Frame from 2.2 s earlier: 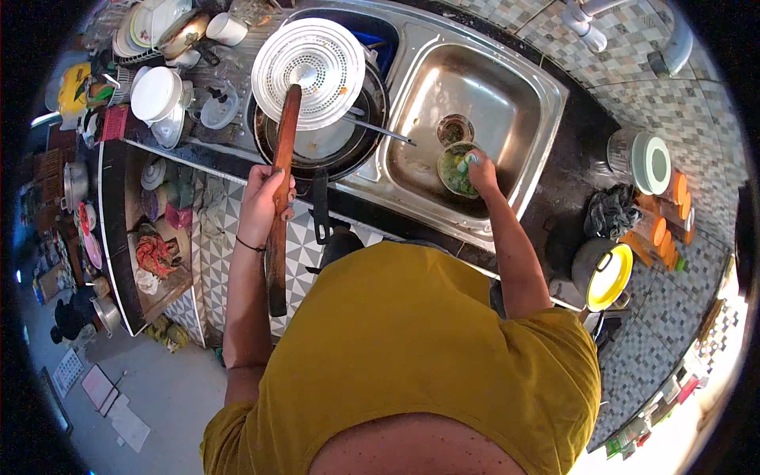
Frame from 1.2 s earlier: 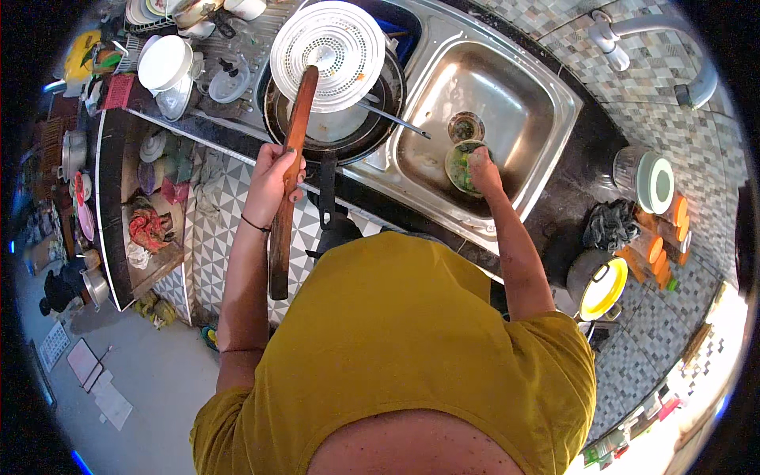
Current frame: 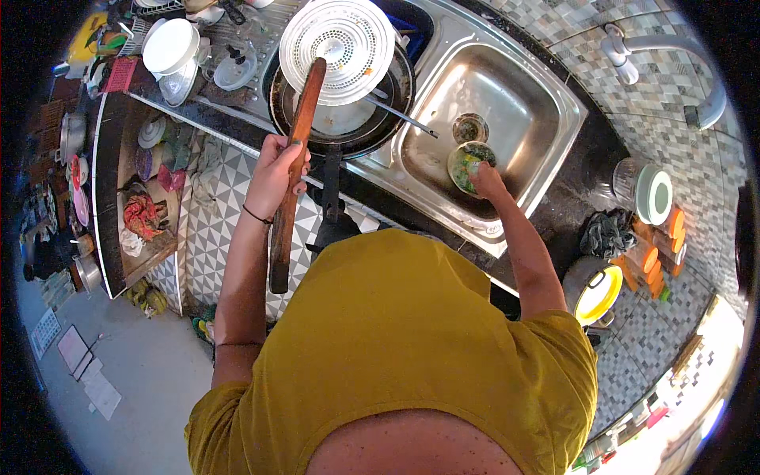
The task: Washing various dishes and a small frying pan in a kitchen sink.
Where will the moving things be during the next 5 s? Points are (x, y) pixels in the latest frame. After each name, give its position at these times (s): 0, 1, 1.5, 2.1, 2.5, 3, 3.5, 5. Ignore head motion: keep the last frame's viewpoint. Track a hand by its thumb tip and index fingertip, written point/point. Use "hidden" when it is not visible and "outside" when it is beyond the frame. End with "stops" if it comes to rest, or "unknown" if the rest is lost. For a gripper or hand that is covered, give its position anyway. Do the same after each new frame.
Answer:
right hand: (467, 176)/(483, 167) (468, 170)/(479, 170) (479, 162)/(485, 157) (475, 161)/(481, 162) (477, 159)/(482, 163) (473, 158)/(482, 161) (477, 158)/(482, 155) (479, 157)/(490, 159)

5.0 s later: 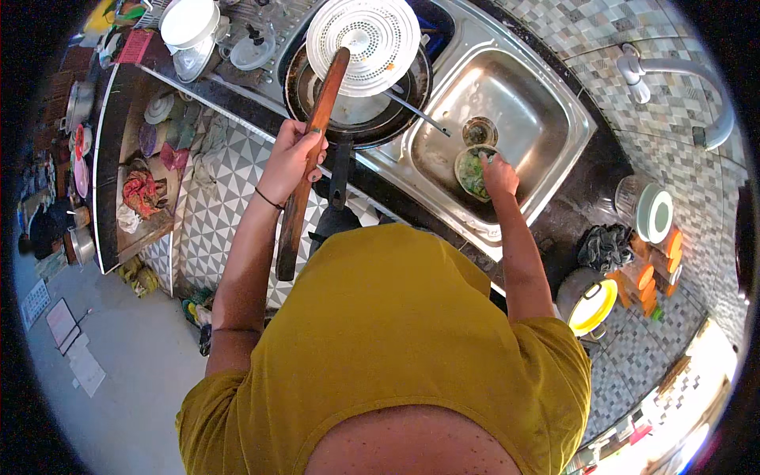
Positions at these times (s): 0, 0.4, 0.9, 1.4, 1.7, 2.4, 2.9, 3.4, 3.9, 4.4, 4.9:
perforated metal skimmer with wooden handle: (340, 64) (338, 64) (339, 64) (339, 63) (346, 44) (346, 30) (335, 37) (338, 41) (336, 45) stops
left hand: (318, 131)/(311, 133) (318, 130)/(312, 132) (319, 129)/(314, 131) (318, 124)/(313, 127) (329, 90)/(325, 95) (335, 75)/(328, 81) (319, 88)/(311, 93) (322, 92)/(315, 96) (322, 95)/(315, 99) (322, 98)/(313, 103) unknown
right hand: (486, 160)/(496, 164) (481, 166)/(489, 164) (480, 163)/(486, 164) (482, 162)/(489, 163) (477, 162)/(489, 162) (469, 178)/(472, 165) (470, 181)/(471, 172) (475, 173)/(490, 169) (480, 177)/(486, 170) (483, 171)/(486, 169) (483, 170)/(485, 171)

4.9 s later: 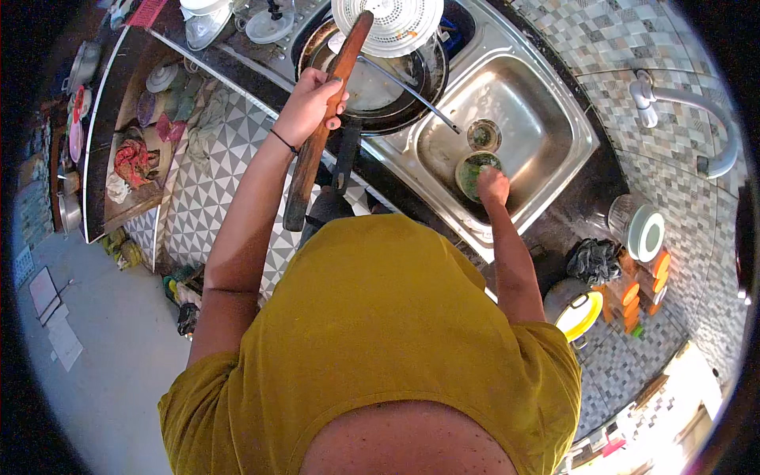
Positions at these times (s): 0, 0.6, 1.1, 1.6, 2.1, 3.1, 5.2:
perforated metal skimmer with wooden handle: (360, 29) (363, 29) (361, 29) (364, 30) (362, 32) (373, 49) (364, 48)
green scouring sponge: (483, 173) (484, 173) (486, 168) (487, 168) (485, 168) (551, 179) hidden
right hand: (483, 172)/(485, 173) (484, 172)/(485, 173) (483, 164)/(489, 166) (483, 163)/(488, 162) (481, 171)/(487, 160) (545, 181)/(561, 166) (139, 367)/(142, 366)

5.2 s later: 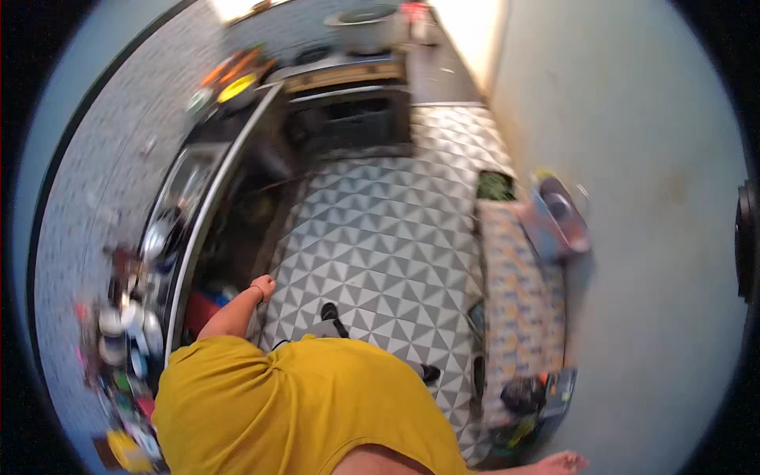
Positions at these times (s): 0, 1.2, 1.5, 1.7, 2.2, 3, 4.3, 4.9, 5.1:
perforated metal skimmer with wooden handle: (156, 243) (156, 243) (157, 240) (161, 243) (159, 235) (144, 220) (153, 200) stops
green scouring sponge: hidden (208, 186) (205, 189) (203, 182) (213, 188) (207, 190) (145, 191) (148, 194) (146, 207)
left hand: (270, 284)/(268, 288) (170, 245)/(172, 247) (172, 234)/(170, 245) (175, 239)/(174, 250) (169, 238)/(170, 245) (153, 221)/(155, 224) (161, 202)/(162, 206) stops
right hand: (581, 465)/(581, 459) (209, 187)/(207, 181) (207, 190)/(206, 185) (206, 181)/(203, 178) (218, 190)/(212, 193) (207, 188)/(208, 190) (153, 193)/(146, 194) (152, 194)/(145, 197) (153, 200)/(146, 204)

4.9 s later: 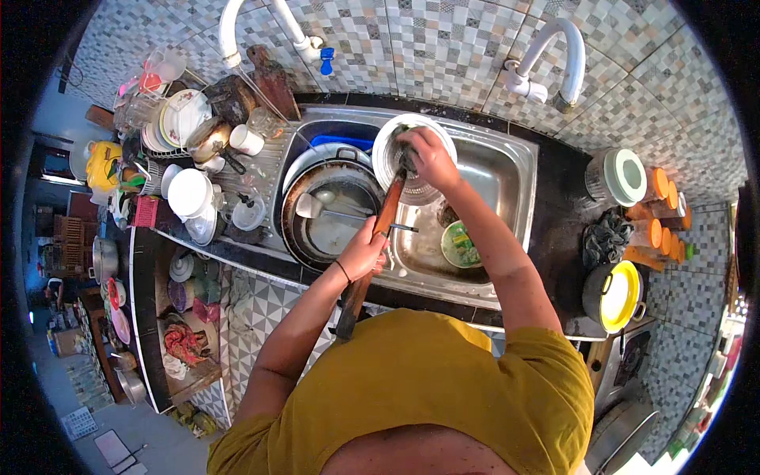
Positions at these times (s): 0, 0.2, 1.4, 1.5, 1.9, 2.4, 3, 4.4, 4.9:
perforated metal skimmer with wooden handle: (398, 182) (391, 179) (392, 182) (386, 181) (389, 176) (379, 179) (373, 167) (403, 197) (417, 201)
green scouring sponge: (407, 148) (367, 173) (434, 123) (431, 140) (377, 178) (416, 160) (446, 142) (426, 172) (418, 152)
left hand: (385, 238)/(378, 216) (383, 235)/(376, 214) (382, 240)/(382, 223) (379, 237)/(378, 221) (380, 232)/(375, 214) (371, 236)/(368, 216) (362, 226)/(355, 208) (371, 245)/(363, 230) (375, 245)/(365, 230)
right hand: (409, 159)/(396, 148) (391, 181)/(373, 174) (432, 142)/(428, 123) (432, 158)/(430, 138) (392, 189)/(380, 177) (436, 170)/(428, 159) (449, 154)/(451, 138) (433, 165)/(431, 160) (407, 158)/(414, 146)

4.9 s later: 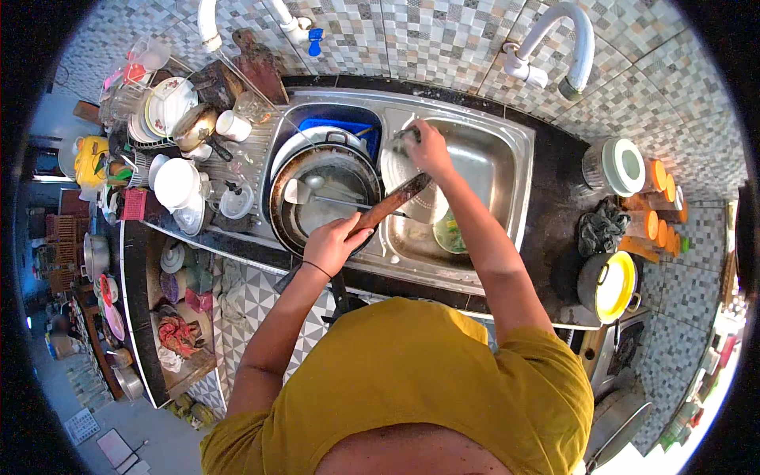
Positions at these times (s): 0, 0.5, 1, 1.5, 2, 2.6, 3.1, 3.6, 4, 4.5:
perforated metal skimmer with wooden handle: (408, 188) (394, 170) (400, 164) (401, 161) (400, 135) (401, 98) (415, 109) (380, 136) (377, 125) (425, 138)
green scouring sponge: (408, 135) (426, 142) (422, 137) (430, 132) (396, 166) (423, 131) (442, 146) (436, 197) (462, 208) (468, 191)
left hand: (365, 233)/(355, 217) (361, 223)/(350, 209) (377, 208)/(365, 194) (372, 216)/(360, 201) (382, 191)/(368, 178) (408, 213)/(402, 200) (433, 203)/(426, 188) (359, 138)/(354, 133) (355, 131)/(351, 126) (422, 154)/(415, 148)
right hand: (397, 142)/(405, 130) (423, 138)/(425, 137) (421, 137)/(427, 131) (433, 133)/(438, 136) (405, 158)/(397, 155) (406, 127)/(403, 129) (423, 152)/(427, 145) (426, 207)/(429, 187) (452, 219)/(460, 197) (467, 204)/(475, 179)

